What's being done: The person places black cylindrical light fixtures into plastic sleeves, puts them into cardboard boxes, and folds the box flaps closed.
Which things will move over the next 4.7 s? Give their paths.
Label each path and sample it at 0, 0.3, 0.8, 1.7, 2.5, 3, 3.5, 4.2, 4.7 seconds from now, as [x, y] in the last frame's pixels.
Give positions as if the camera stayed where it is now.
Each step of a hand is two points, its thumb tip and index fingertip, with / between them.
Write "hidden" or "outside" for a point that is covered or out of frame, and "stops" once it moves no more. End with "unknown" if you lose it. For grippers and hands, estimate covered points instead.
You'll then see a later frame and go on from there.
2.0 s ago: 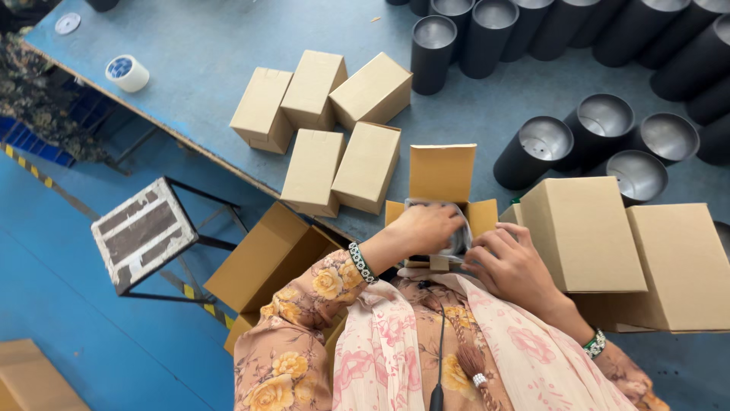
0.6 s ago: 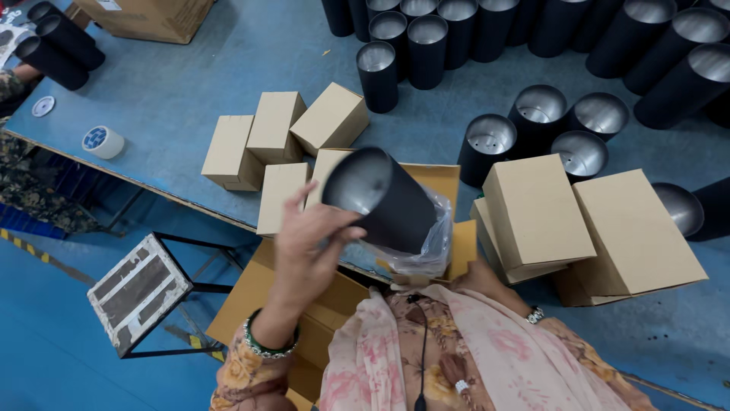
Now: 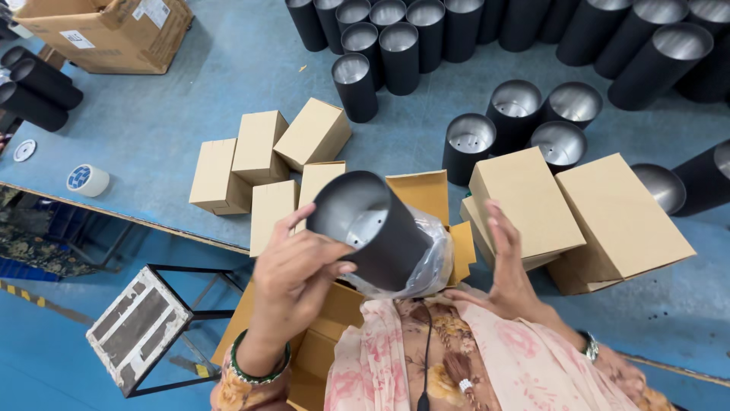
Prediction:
small cardboard box: [431, 240] [421, 239] [410, 248] [406, 243] [400, 241] [394, 240] [388, 246] [389, 238] [391, 235]
black cylindrical light fixture: [371, 231] [351, 211] [371, 132] [375, 147] stops
left hand: [340, 259]/[347, 253] [313, 228]/[305, 219] [374, 133]/[377, 129] [362, 240]/[374, 229] [391, 249]/[383, 237] [392, 267]/[394, 259] [390, 270]/[393, 262] [398, 271]/[394, 260] [363, 255]/[359, 240]
right hand: [446, 293]/[492, 219] [435, 264]/[425, 228] [435, 267]/[415, 251] [458, 226]/[444, 208] [426, 252]/[434, 238] [420, 285]/[420, 278] [409, 291]/[402, 275] [408, 270]/[398, 252] [404, 269]/[370, 225]

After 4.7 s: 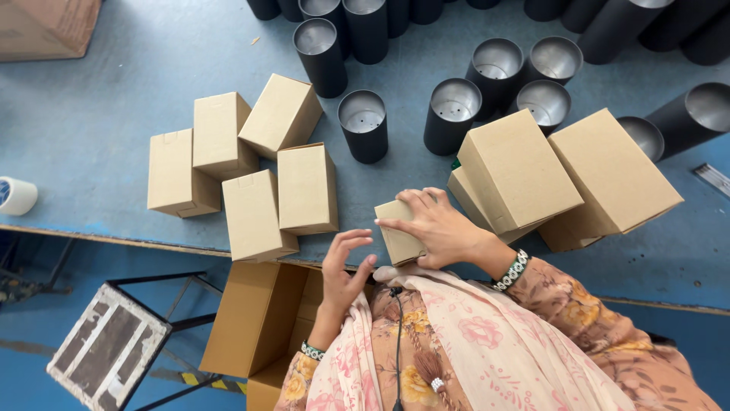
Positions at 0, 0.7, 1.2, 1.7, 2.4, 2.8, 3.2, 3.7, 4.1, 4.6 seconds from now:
small cardboard box: [405, 231] [636, 139] [584, 160] stops
small cardboard box: [307, 188] [302, 188] [298, 195] [315, 205] [363, 236] [370, 233] [371, 228] [372, 236] [369, 240] [377, 236]
left hand: [375, 256]/[368, 240] [309, 213]/[295, 197] [341, 219]/[296, 185] [339, 232]/[305, 204] [379, 261]/[342, 230] [404, 243]/[371, 202] [397, 234]/[362, 197] [388, 241]/[367, 198] [325, 220]/[334, 187] [343, 228]/[353, 223]
right hand: [418, 262]/[376, 222] [657, 219]/[696, 244] unknown

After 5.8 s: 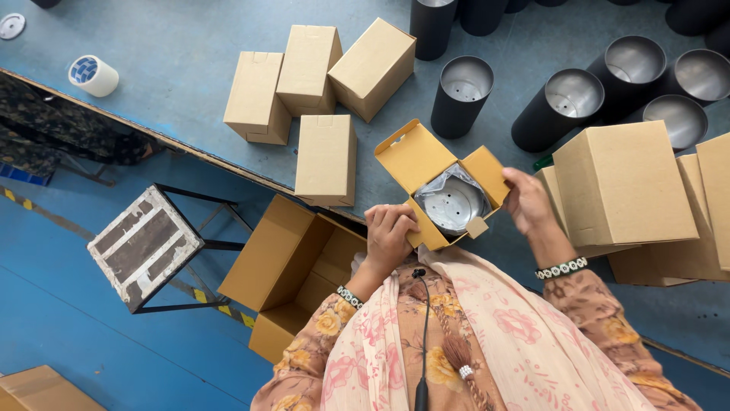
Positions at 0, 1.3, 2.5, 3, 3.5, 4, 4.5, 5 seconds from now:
small cardboard box: [447, 200] [444, 194] [453, 192] [478, 183] [465, 193] [465, 198] [472, 194] [464, 202]
black cylindrical light fixture: [451, 205] [443, 199] [417, 165] [441, 170] [351, 91] [438, 112] [473, 73] [469, 78]
clear plastic sleeve: [453, 186] [453, 186] [460, 190] [472, 201] [442, 181] [448, 198] [455, 199] [469, 210]
left hand: [412, 224]/[413, 228] [424, 214]/[421, 211] [421, 202]/[415, 188] [430, 220]/[428, 203] [357, 128]/[350, 118] [432, 130]/[432, 124] [466, 98]/[471, 63] [446, 184]/[449, 163]
right hand: [503, 172]/[490, 174] [467, 239]/[481, 205] [447, 233]/[455, 202] [455, 232]/[500, 156] [455, 230]/[450, 205] [451, 244]/[454, 227] [463, 256]/[462, 225] [494, 210]/[502, 185]

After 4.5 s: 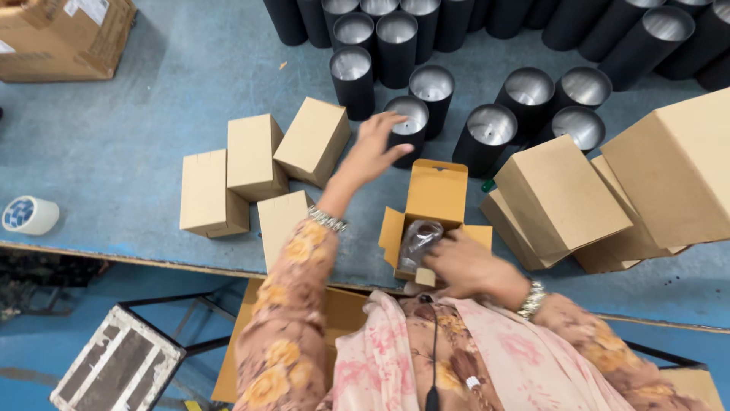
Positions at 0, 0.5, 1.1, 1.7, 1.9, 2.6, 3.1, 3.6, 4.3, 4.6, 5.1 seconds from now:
small cardboard box: [433, 237] [429, 242] [421, 238] [420, 238] [417, 238] [419, 235] [421, 249] [621, 189] [611, 180] stops
small cardboard box: [313, 140] [313, 140] [313, 140] [313, 140] [313, 140] [313, 140] [313, 140] [322, 144] [360, 180] [421, 220] [438, 243]
small cardboard box: [285, 226] [285, 226] [285, 226] [285, 226] [285, 226] [285, 226] [285, 226] [309, 242] [289, 253] [305, 254] [305, 254]
clear plastic sleeve: [420, 243] [435, 247] hidden hidden hidden hidden hidden hidden hidden hidden hidden
left hand: [405, 152]/[401, 121] [409, 229]/[406, 208] [402, 225]/[399, 206] [420, 267]/[421, 252] [422, 274]/[423, 254] [421, 272]/[425, 255] [371, 216]/[361, 195] [328, 159]/[291, 128] [357, 197]/[322, 182] [424, 264]/[388, 238] [412, 255]/[381, 228]
right hand: [441, 297]/[433, 266] [458, 242]/[459, 217] [435, 275]/[436, 250] [443, 279]/[438, 279] [438, 272]/[433, 262] [438, 261]/[437, 250] [434, 280]/[409, 223] [565, 252]/[694, 253] [433, 261]/[451, 212] [408, 253]/[451, 195] [426, 286]/[462, 250]

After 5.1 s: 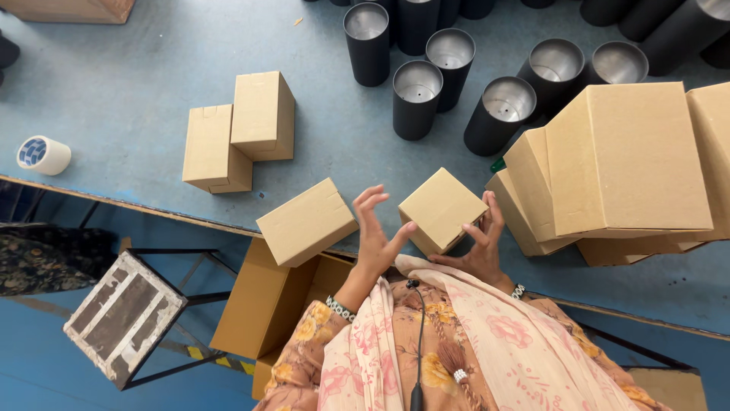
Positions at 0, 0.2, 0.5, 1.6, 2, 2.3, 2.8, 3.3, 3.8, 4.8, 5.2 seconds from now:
small cardboard box: [443, 212] [455, 212] [462, 211] [461, 210] [467, 212] [467, 213] [469, 215] [451, 213] [450, 208] [431, 208] [430, 204]
left hand: [416, 226]/[386, 195] [455, 239]/[434, 194] [470, 255]/[464, 198] [468, 249]/[465, 199] [464, 257]/[471, 205] [462, 255]/[470, 202] [481, 221]/[470, 176] [404, 181]/[412, 177] [442, 239]/[457, 203] [384, 210]/[385, 213] [399, 236]/[397, 216]
right hand: [429, 258]/[468, 223] [439, 260]/[483, 236] [448, 253]/[482, 235] [473, 250]/[488, 230] [474, 243]/[487, 231] [479, 248]/[494, 235] [480, 251]/[492, 236] [479, 252]/[492, 238] [486, 219]/[495, 197] [490, 190]/[477, 195] [484, 194]/[477, 194]

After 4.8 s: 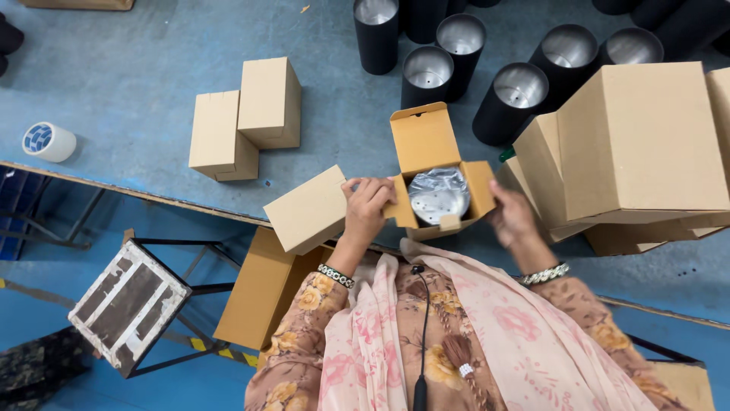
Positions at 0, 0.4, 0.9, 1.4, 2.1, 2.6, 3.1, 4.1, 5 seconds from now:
small cardboard box: [439, 196] [437, 192] [434, 190] [436, 192] [435, 193] [422, 194] [381, 205] [444, 198] [432, 204]
black cylindrical light fixture: [439, 202] [439, 202] [439, 202] [439, 202] [438, 197] [429, 195] [375, 205] [340, 90] [380, 80]
clear plastic sleeve: [439, 185] [439, 185] [439, 185] [439, 185] [440, 175] [435, 192] [382, 202] [439, 201] [449, 212]
left hand: [391, 198]/[392, 201] [404, 225]/[404, 204] [420, 197]/[420, 171] [392, 164]/[396, 155] [452, 199]/[454, 191] [427, 218]/[427, 216] [397, 228]/[385, 217] [347, 103]/[344, 94] [434, 220]/[433, 215]
right hand: [497, 181]/[483, 186] [491, 185]/[483, 185] [448, 228]/[449, 201] [460, 240]/[460, 235] [458, 241]/[470, 226] [444, 229]/[461, 186] [395, 245]/[410, 178] [452, 250]/[463, 218] [436, 250]/[452, 203]

